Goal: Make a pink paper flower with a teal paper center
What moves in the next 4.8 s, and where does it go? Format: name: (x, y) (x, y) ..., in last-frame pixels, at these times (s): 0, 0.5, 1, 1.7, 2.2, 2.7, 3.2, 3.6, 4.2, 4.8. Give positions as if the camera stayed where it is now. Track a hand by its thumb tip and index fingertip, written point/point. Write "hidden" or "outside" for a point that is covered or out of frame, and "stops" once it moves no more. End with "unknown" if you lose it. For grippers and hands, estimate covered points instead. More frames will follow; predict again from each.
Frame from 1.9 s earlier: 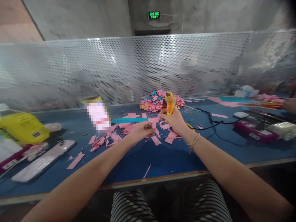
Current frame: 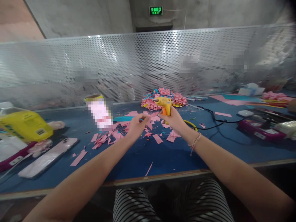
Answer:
yellow hot glue gun: (165, 104) (162, 110) (161, 111) (161, 112) (162, 110) (178, 112) (194, 115) stops
pink paper flower: (149, 117) (144, 114) (145, 114) (145, 115) (144, 114) (138, 110) (139, 112) (140, 112) (143, 113) (145, 114)
small folded pink paper petal: (148, 134) (148, 134) (148, 134) (148, 134) (148, 134) (148, 134) (147, 134) (154, 120) stops
left hand: (149, 118)/(150, 120) (142, 113)/(142, 115) (142, 114)/(143, 115) (142, 114)/(143, 115) (142, 114)/(142, 115) (138, 111)/(137, 112) (140, 115)/(138, 115) (142, 114)/(140, 115) (144, 115)/(142, 115) (148, 117)/(144, 116)
right hand: (159, 116)/(163, 111) (162, 119)/(167, 110) (165, 118)/(167, 111) stops

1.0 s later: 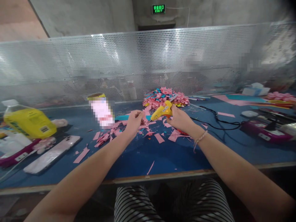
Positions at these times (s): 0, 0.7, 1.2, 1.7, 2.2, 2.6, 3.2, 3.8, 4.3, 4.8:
yellow hot glue gun: (163, 110) (163, 111) (164, 109) (180, 112) (196, 115) stops
pink paper flower: (147, 113) (146, 114) (146, 113) (139, 109) (140, 111) (142, 111) (144, 112) (147, 113) stops
small folded pink paper petal: (150, 134) (150, 134) (150, 134) (150, 134) (149, 133) (156, 119) stops
left hand: (144, 113)/(144, 114) (144, 113)/(144, 114) (144, 113)/(144, 114) (140, 110)/(139, 111) (141, 114)/(140, 114) (144, 113)/(142, 114) (146, 114)/(144, 114) (150, 117)/(145, 115) (151, 118)/(148, 117) (151, 119)/(148, 118)

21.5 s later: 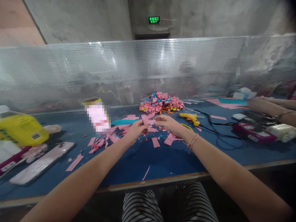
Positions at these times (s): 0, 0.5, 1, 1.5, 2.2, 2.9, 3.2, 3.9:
pink paper flower: (148, 121) (148, 120) (149, 121) (149, 121) (151, 121) (152, 129) (153, 133) (153, 133)
left hand: (150, 126)/(146, 127) (150, 124)/(145, 125) (150, 124)/(146, 125) (151, 124)/(145, 125) (148, 120)/(147, 123) (140, 112)/(139, 111) (146, 116)/(146, 113) (152, 123)/(152, 120)
right hand: (155, 124)/(154, 120) (153, 127)/(154, 127) (153, 128)/(154, 127) (152, 128)/(154, 127) (156, 121)/(159, 120) (156, 128)/(159, 129) (157, 120)/(156, 115) (154, 121)/(153, 123)

